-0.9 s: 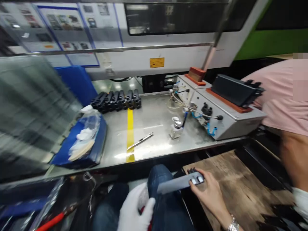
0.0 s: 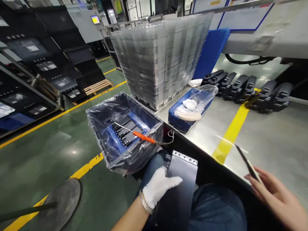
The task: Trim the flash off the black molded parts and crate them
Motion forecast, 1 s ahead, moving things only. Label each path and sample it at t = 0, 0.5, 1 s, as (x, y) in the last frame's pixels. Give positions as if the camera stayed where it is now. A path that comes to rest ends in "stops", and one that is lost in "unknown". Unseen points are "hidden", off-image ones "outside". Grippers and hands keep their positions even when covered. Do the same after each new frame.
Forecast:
black molded plastic housing: (179, 191) (174, 186) (170, 181)
slim trimming knife: (223, 173) (204, 202) outside

